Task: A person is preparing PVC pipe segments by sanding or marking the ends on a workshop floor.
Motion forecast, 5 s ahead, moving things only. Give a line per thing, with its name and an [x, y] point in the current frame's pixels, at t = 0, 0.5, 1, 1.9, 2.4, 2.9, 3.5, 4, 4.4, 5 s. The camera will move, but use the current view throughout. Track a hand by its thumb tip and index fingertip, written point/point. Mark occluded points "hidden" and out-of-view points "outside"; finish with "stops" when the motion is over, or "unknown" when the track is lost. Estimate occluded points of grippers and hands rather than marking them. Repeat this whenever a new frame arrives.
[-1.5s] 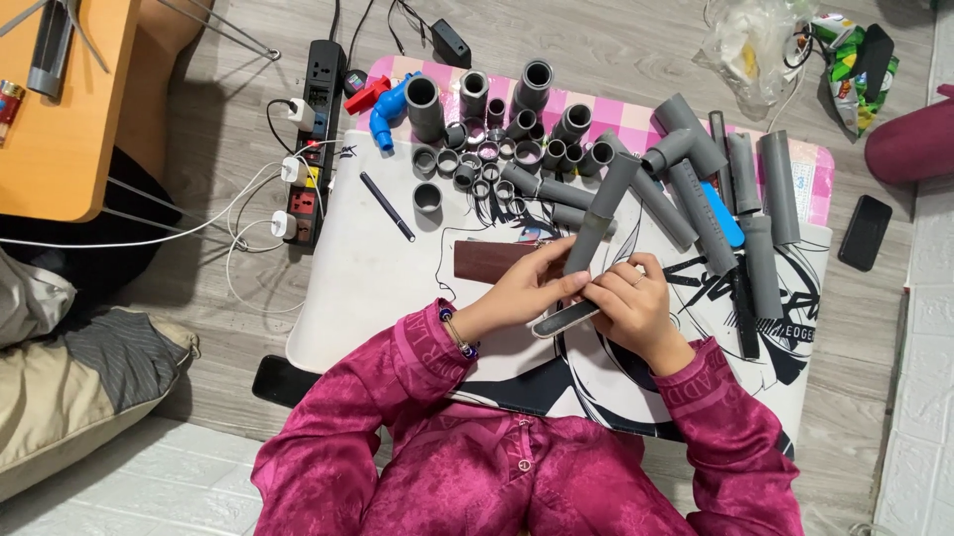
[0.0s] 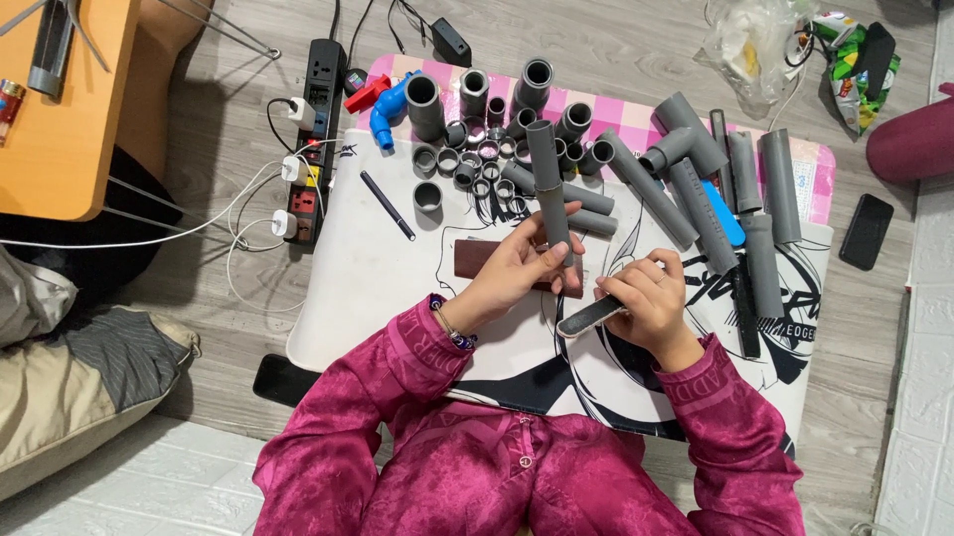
gray PVC pipe segment: [552, 203] [555, 200] [550, 198] [547, 202] [540, 205] [539, 205] [535, 204] [565, 224] [580, 233] [562, 212]
left hand: [563, 244]/[575, 205] [566, 248]/[575, 209] [564, 247]/[578, 208] [564, 247]/[581, 209] [566, 257]/[578, 211] [567, 255]/[577, 207] [563, 249]/[578, 206] [583, 283]/[591, 251] [587, 288]/[599, 259] [567, 254]/[549, 190]
right hand: [597, 283]/[597, 280] [593, 296]/[595, 277] [591, 306]/[595, 276] [593, 312]/[595, 275] [594, 309]/[595, 274] [595, 308]/[596, 275] [596, 300]/[595, 274] [581, 301]/[606, 291] [578, 303]/[597, 299] [595, 301]/[607, 279]

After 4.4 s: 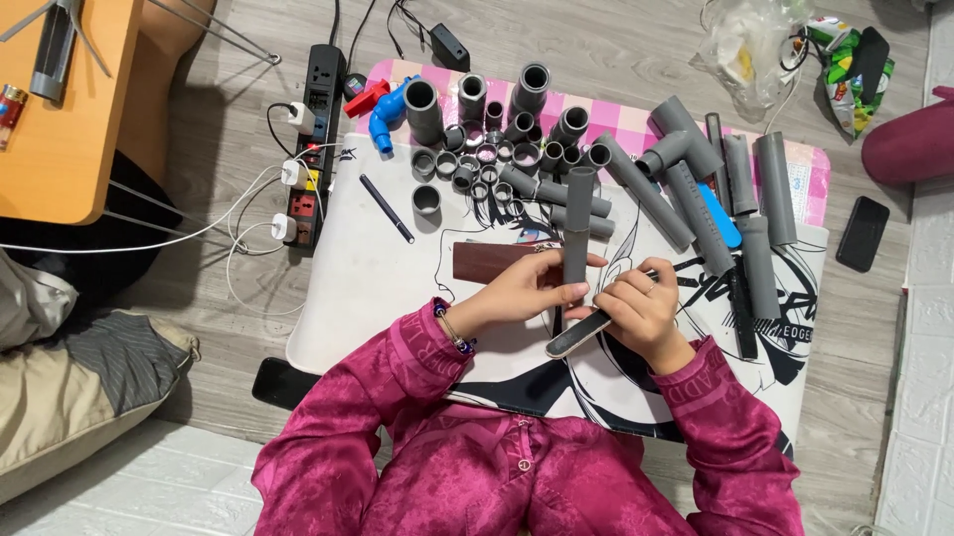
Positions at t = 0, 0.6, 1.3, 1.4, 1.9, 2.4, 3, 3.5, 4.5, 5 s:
gray PVC pipe segment: [577, 235] [559, 215] [578, 222] [581, 224] [580, 219] [580, 224] stops
left hand: [584, 290]/[597, 261] [564, 256]/[546, 193] [584, 305]/[596, 243] [584, 308]/[595, 252] [580, 291]/[583, 266] [556, 286]/[587, 250] [570, 303]/[584, 264] [565, 297]/[582, 267] [565, 303]/[580, 270] [568, 299]/[585, 264]
right hand: [575, 305]/[594, 300] [592, 302]/[604, 281] [595, 305]/[601, 281] [596, 303]/[601, 281] [596, 306]/[599, 282] [591, 307]/[599, 280] [593, 302]/[597, 279] stops

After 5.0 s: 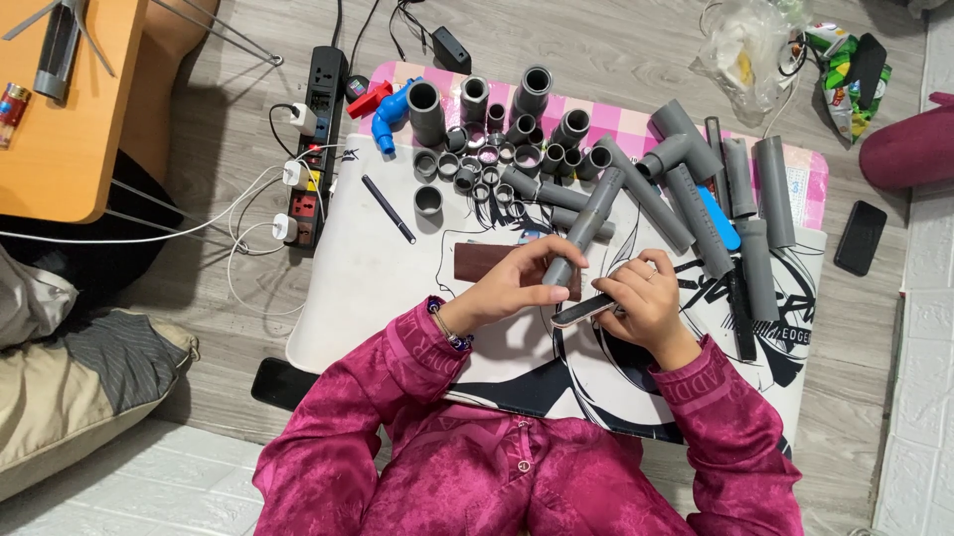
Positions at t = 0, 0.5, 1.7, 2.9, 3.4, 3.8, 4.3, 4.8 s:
left hand: [569, 298]/[587, 264] [566, 303]/[585, 264] [569, 303]/[583, 267] [571, 304]/[576, 273] [566, 306]/[586, 266] [568, 308]/[577, 274] [571, 309]/[572, 276] [571, 304]/[591, 264]

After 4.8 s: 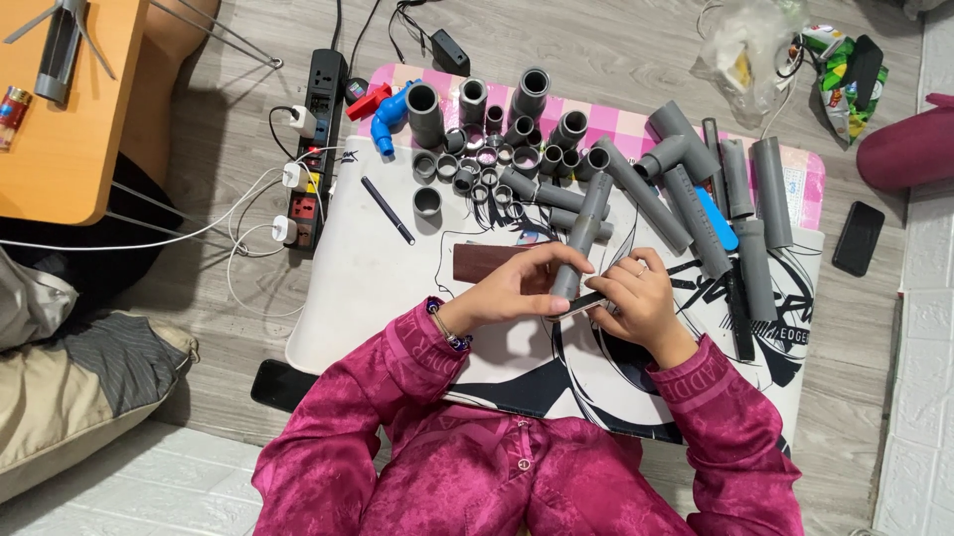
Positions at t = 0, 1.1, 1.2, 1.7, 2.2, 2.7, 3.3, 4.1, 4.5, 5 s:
flat black sanding file: [593, 299] [618, 295] [618, 295] [646, 279] [649, 280] [632, 284] [645, 295] [667, 291] [669, 290] [655, 296]
left hand: [569, 303]/[589, 264] [574, 326]/[598, 284] [577, 328]/[601, 286] [577, 309]/[593, 270] [584, 323]/[606, 280] [581, 309]/[598, 259] [584, 304]/[606, 285] stops
right hand: [581, 297]/[588, 283] [606, 286]/[623, 276] [607, 284]/[623, 276] [639, 262]/[655, 264] [630, 279]/[656, 270] [639, 276]/[633, 268] [574, 326]/[616, 300] [595, 311]/[633, 294] [603, 311]/[634, 290] [582, 317]/[611, 299]

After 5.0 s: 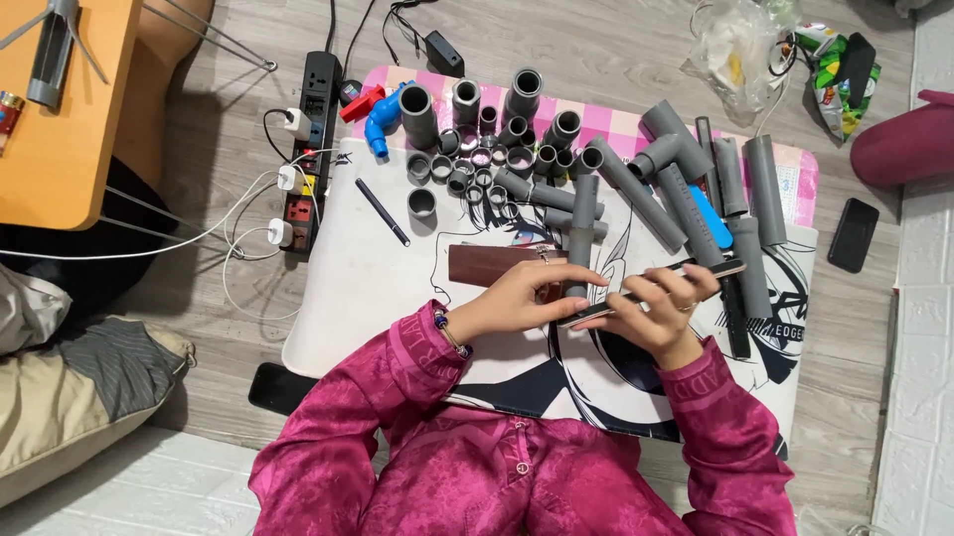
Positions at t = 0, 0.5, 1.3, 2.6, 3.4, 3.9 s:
flat black sanding file: [651, 295] [667, 281] [658, 291] [662, 284] [662, 285] [654, 291]
right hand: [580, 316]/[608, 298] [592, 306]/[629, 282] [585, 302]/[614, 296] [593, 307]/[621, 287] [588, 309]/[620, 288] [576, 312]/[608, 294]

